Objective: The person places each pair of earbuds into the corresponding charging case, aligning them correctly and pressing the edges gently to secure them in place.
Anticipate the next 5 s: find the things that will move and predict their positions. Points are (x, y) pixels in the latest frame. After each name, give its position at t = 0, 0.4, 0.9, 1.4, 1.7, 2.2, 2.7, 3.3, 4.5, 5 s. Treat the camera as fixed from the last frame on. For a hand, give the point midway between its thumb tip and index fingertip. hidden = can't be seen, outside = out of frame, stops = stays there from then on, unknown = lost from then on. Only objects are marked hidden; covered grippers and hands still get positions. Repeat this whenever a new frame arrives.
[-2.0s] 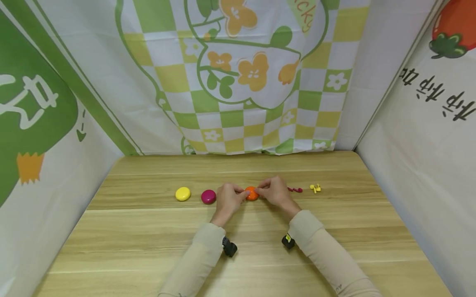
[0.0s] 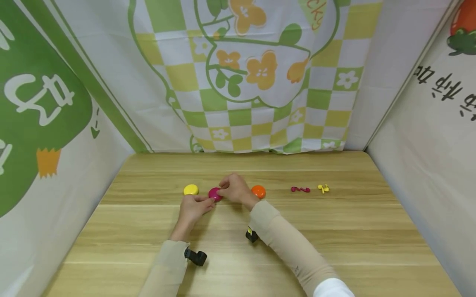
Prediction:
magenta earbud case: (215, 194) (219, 190) (227, 185) (243, 193) (250, 201) (254, 211) (255, 211) stops
left hand: (208, 199) (212, 194) (219, 186) (236, 193) (243, 201) (247, 210) stops
right hand: (212, 188) (216, 188) (225, 183) (241, 191) (247, 200) (251, 209) (251, 208) (252, 206) (277, 178) (288, 179)

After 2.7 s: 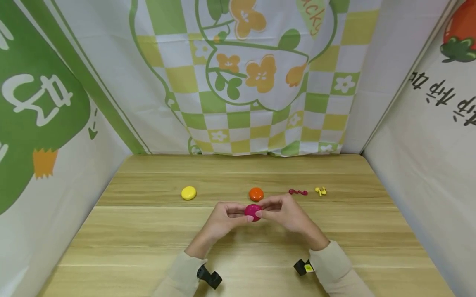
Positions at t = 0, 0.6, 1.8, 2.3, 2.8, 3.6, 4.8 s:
right hand: (249, 210) (250, 208) (276, 180) (286, 181) (285, 186) (285, 186) (282, 184)

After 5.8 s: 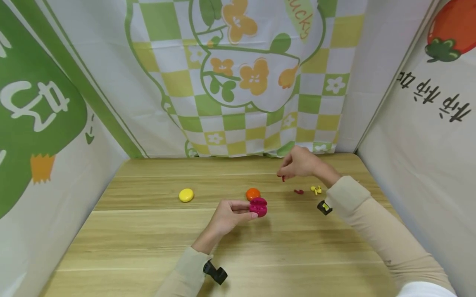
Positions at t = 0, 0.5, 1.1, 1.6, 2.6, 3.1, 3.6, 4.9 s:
magenta earbud: (283, 178) (276, 181) (265, 191) (262, 199) hidden hidden hidden hidden
right hand: (271, 174) (264, 177) (254, 187) (249, 194) (247, 198) (248, 198) (262, 185) (297, 191)

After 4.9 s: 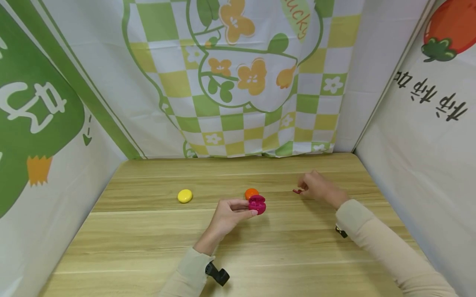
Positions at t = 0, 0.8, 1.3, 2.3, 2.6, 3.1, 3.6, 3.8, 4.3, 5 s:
magenta earbud: (297, 191) (296, 192) (296, 192) (295, 186) (291, 187) (278, 196) (270, 201) (268, 202) stops
right hand: (295, 191) (292, 194) (290, 193) (289, 185) (287, 187) (276, 195) (268, 201) (267, 202) (265, 203) (261, 200)

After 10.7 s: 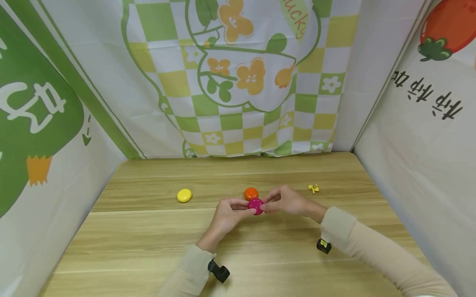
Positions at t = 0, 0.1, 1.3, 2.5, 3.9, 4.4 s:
left hand: (247, 207) (247, 207) (243, 209) (222, 204) (169, 192) (175, 188)
right hand: (255, 206) (254, 206) (251, 206) (232, 197) (187, 195) (185, 194)

